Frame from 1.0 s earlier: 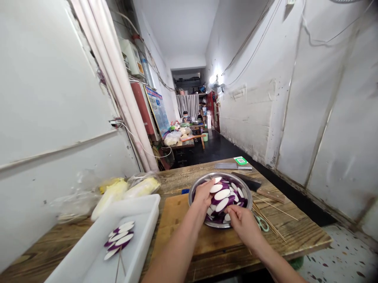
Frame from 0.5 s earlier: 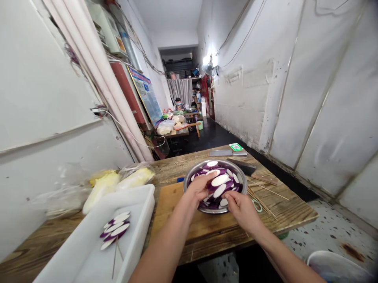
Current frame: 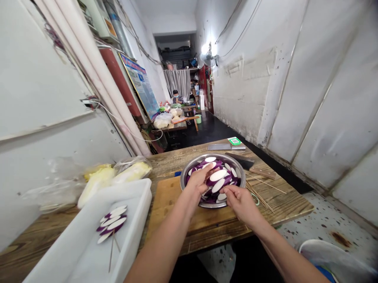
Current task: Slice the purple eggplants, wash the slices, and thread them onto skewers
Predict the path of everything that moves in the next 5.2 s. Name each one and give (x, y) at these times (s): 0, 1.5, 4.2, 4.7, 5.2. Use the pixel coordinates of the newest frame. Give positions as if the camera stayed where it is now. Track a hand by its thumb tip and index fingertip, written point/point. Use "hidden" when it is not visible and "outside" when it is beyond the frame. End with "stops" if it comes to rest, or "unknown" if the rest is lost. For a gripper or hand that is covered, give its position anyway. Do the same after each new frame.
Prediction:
skewer loaded with eggplant slices: (219, 179) (220, 177) (119, 216) (114, 218) (114, 218)
left hand: (213, 164)/(215, 166) (220, 172)/(221, 174) (130, 202)/(131, 200) (228, 180)/(220, 180) (223, 179)/(223, 177)
right hand: (224, 189)/(220, 195) (224, 187)/(223, 197) (256, 191)/(258, 196) (255, 187)/(259, 196) unknown

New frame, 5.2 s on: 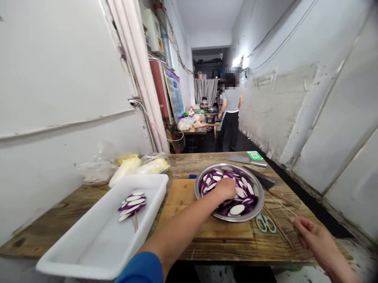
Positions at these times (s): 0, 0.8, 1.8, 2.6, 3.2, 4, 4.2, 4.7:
thin bamboo skewer: hidden (256, 217) (250, 227) (251, 227) (252, 227) (262, 232) (267, 227) (281, 224)
long oval eggplant slice: hidden (228, 178) (229, 179) (231, 180) (233, 182) (250, 199) (257, 195) (278, 206)
left hand: (237, 192)/(238, 191) (226, 178)/(225, 176) (226, 179)/(226, 178) (228, 182)/(227, 179) (230, 183)/(230, 181) (245, 196)/(245, 194) (241, 187)/(240, 186) (240, 189)/(239, 185)

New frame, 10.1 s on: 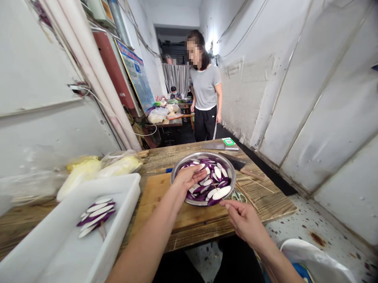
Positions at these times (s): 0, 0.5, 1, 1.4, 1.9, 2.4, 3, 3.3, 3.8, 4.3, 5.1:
thin bamboo skewer: (230, 210) (230, 210) (230, 210) (231, 210) (230, 209) (230, 206) (229, 204) (227, 204) (228, 197) (229, 194) (224, 199)
long oval eggplant slice: (221, 193) (220, 193) (220, 193) (221, 194) (221, 193) (221, 190) (220, 184) (220, 183) (224, 176) (223, 172) (216, 175)
oval eggplant slice: (200, 167) (200, 167) (201, 167) (201, 167) (203, 168) (203, 169) (211, 171) (211, 170) (210, 177) (215, 162) (210, 170)
left hand: (202, 167)/(202, 167) (202, 167)/(202, 167) (202, 166)/(202, 167) (203, 167)/(202, 167) (205, 168)/(205, 168) (206, 168)/(206, 167) (213, 171)/(212, 170) (214, 169)/(213, 168) (229, 179)/(225, 177) (227, 175)/(224, 172) (213, 165)/(214, 165)
right hand: (224, 204)/(218, 204) (224, 204)/(218, 204) (224, 204)/(218, 203) (223, 203)/(217, 204) (224, 202)/(218, 203) (223, 198)/(217, 200) (221, 193)/(215, 194) (221, 191)/(215, 192) (224, 186)/(220, 195) (225, 187)/(218, 192) (219, 189)/(212, 189)

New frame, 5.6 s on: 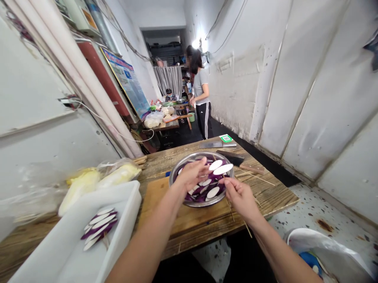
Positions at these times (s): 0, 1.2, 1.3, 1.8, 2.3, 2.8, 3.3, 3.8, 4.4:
thin bamboo skewer: (232, 194) (229, 201) stops
long oval eggplant slice: (223, 170) (217, 184) stops
oval eggplant slice: (216, 165) (209, 180) stops
small oval eggplant slice: hidden (196, 165) (197, 166) (198, 167) (198, 168) (198, 169) (196, 166) (204, 163) (202, 164)
left hand: (208, 162)/(208, 164) (203, 165)/(201, 165) (202, 164)/(199, 164) (200, 164)/(199, 164) (201, 166)/(200, 165) (202, 166)/(201, 165) (199, 164)/(196, 159) (200, 165)/(198, 164) (199, 166)/(199, 163)
right hand: (224, 181)/(219, 184) (220, 193)/(214, 192) (218, 195)/(213, 194) (218, 197)/(212, 197) (219, 197)/(212, 198) (218, 196)/(213, 198) (220, 195)/(214, 195) stops

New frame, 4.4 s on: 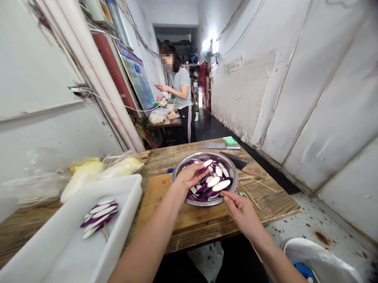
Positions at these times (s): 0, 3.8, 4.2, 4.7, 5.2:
thin bamboo skewer: (232, 204) (231, 204) (230, 199) (241, 192) (245, 197)
long oval eggplant slice: (221, 186) (220, 184) (220, 179) (235, 174) (238, 177)
oval eggplant slice: (213, 182) (212, 179) (212, 176) (229, 168) (232, 171)
small oval eggplant slice: (207, 164) (208, 165) (212, 165) (230, 159) (232, 162)
left hand: (204, 166)/(203, 162) (206, 167)/(206, 166) (210, 167)/(210, 165) (204, 169)/(203, 170) (209, 175)/(210, 169)
right hand: (223, 196)/(217, 193) (222, 194)/(217, 191) (222, 190)/(216, 186) (237, 183)/(231, 180) (240, 187)/(233, 184)

